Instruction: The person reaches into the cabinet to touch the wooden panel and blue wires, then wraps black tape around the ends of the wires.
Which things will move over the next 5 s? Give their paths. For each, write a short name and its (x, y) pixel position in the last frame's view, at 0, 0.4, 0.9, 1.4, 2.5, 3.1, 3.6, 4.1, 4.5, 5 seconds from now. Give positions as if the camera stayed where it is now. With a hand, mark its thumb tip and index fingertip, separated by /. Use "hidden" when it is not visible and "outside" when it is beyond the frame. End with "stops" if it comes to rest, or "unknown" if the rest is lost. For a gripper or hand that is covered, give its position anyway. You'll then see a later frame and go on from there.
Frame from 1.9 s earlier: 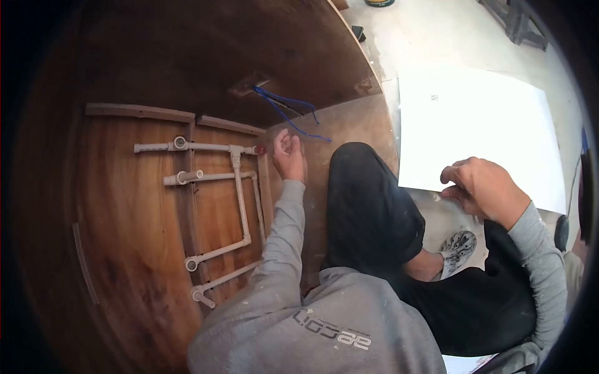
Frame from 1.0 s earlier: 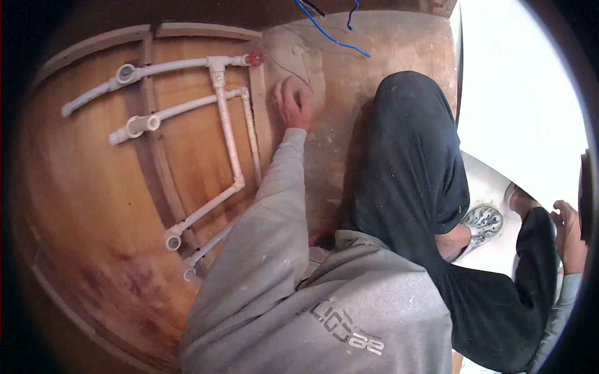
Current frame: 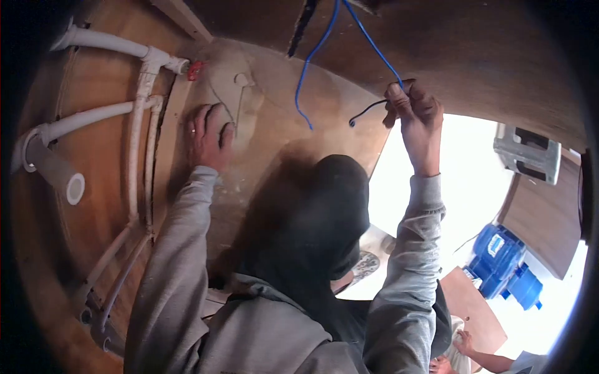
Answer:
blue wire with a curled end: (399, 80) (398, 86) (396, 88) (393, 88) (391, 81) (383, 78) (385, 77) (385, 84) stops
right hand: (390, 84)/(388, 95) (400, 91)/(388, 105) (396, 95)/(383, 106) (392, 96)/(381, 108) (387, 88)/(381, 96) (382, 86)/(377, 99) (390, 90)/(380, 94) (363, 154)/(353, 154) (336, 207)/(346, 170) (329, 232)/(324, 204)

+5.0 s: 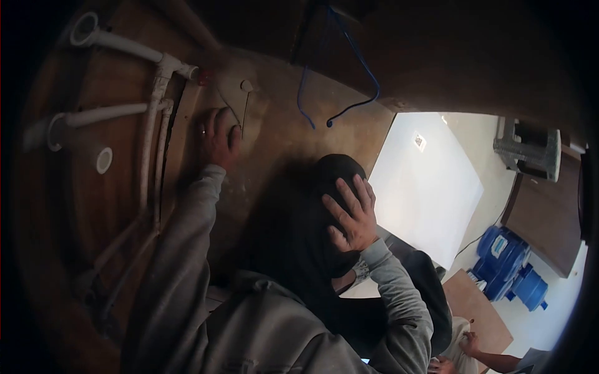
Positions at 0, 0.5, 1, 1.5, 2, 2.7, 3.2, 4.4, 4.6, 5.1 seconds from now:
right hand: (329, 226)/(324, 199) (330, 226)/(326, 199) (331, 223)/(326, 198) (331, 224)/(328, 197) (330, 224)/(328, 195) (331, 225)/(326, 198) (343, 194)/(340, 180) (372, 126)/(360, 143) (373, 129)/(362, 140) (365, 130)/(364, 130)

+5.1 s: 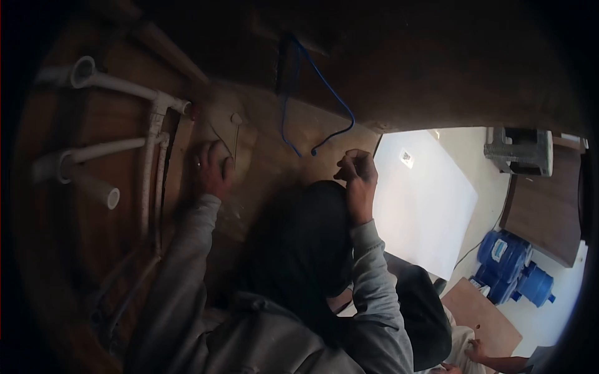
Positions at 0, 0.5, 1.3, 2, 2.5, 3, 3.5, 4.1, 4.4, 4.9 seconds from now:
left hand: (228, 160)/(217, 141) (229, 160)/(219, 142) (230, 159)/(219, 141) (229, 160)/(219, 141) (229, 159)/(218, 141) (229, 160)/(218, 142) (229, 161)/(217, 142) (225, 159)/(213, 143) (219, 149)/(213, 132) (212, 140)/(200, 126)
right hand: (348, 156)/(347, 156) (332, 136)/(331, 136) (342, 150)/(347, 137) (343, 152)/(351, 142) (349, 151)/(357, 149) (349, 153)/(358, 152) (353, 140)/(359, 141) (349, 200)/(351, 182) (388, 244)/(384, 226) (429, 282)/(432, 269)

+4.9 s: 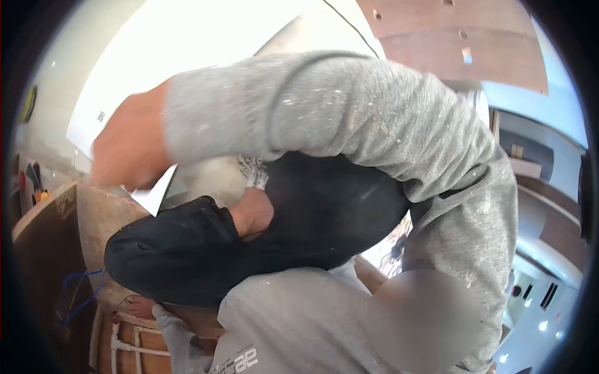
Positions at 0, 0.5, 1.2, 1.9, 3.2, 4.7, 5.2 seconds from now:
left hand: (132, 297)/(127, 305) (99, 292)/(91, 290) unknown
right hand: (134, 197)/(124, 180) (99, 243)/(86, 224) (100, 211)/(90, 198) (108, 214)/(97, 200) (135, 117)/(136, 104) (161, 205)/(155, 196) (160, 210)/(152, 201)

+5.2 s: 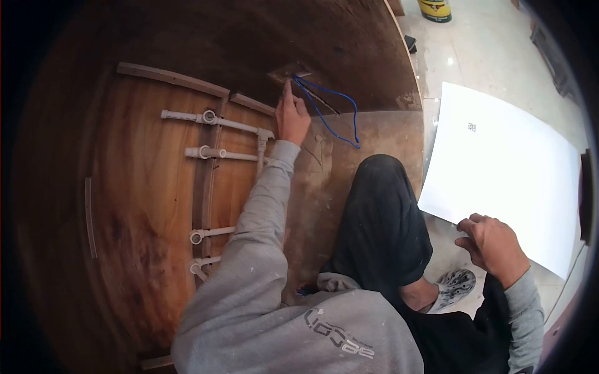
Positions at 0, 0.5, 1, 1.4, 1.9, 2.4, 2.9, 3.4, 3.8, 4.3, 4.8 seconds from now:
left hand: (301, 100)/(286, 78) (293, 98)/(279, 76) (282, 80)/(277, 76) (283, 85)/(281, 79) (299, 63)/(298, 64) (296, 64)/(296, 63) (298, 66)/(298, 67) (297, 65)/(298, 65) (298, 64)/(297, 66) (400, 169)/(395, 154) (399, 171)/(395, 158)
right hand: (462, 243)/(466, 233) (464, 239)/(468, 229) (466, 237)/(469, 229) (470, 238)/(472, 229) (470, 236)/(474, 229) (471, 238)/(474, 230) (470, 238)/(474, 229) (472, 237)/(476, 228) (469, 236)/(473, 225) (459, 241)/(463, 231) (407, 293)/(422, 283)

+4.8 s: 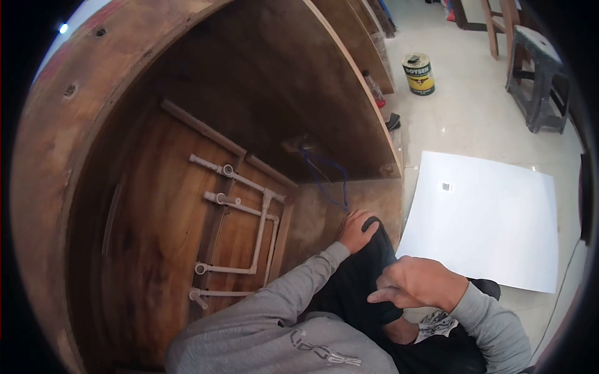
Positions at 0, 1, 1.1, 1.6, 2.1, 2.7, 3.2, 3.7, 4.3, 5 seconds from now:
left hand: (376, 224)/(374, 215) (376, 224)/(374, 215) (377, 224)/(374, 215) (375, 224)/(371, 214) (375, 224)/(373, 215) (376, 224)/(373, 216) (371, 222)/(370, 214) (313, 235)/(312, 222) stops
right hand: (377, 299)/(390, 294) (378, 298)/(383, 287) (380, 298)/(384, 286) (391, 298)/(393, 284) (396, 297)/(398, 280) (400, 298)/(400, 280) (418, 288)/(424, 285) (460, 266)/(462, 259) (434, 260)/(431, 251) (355, 256)/(353, 243)

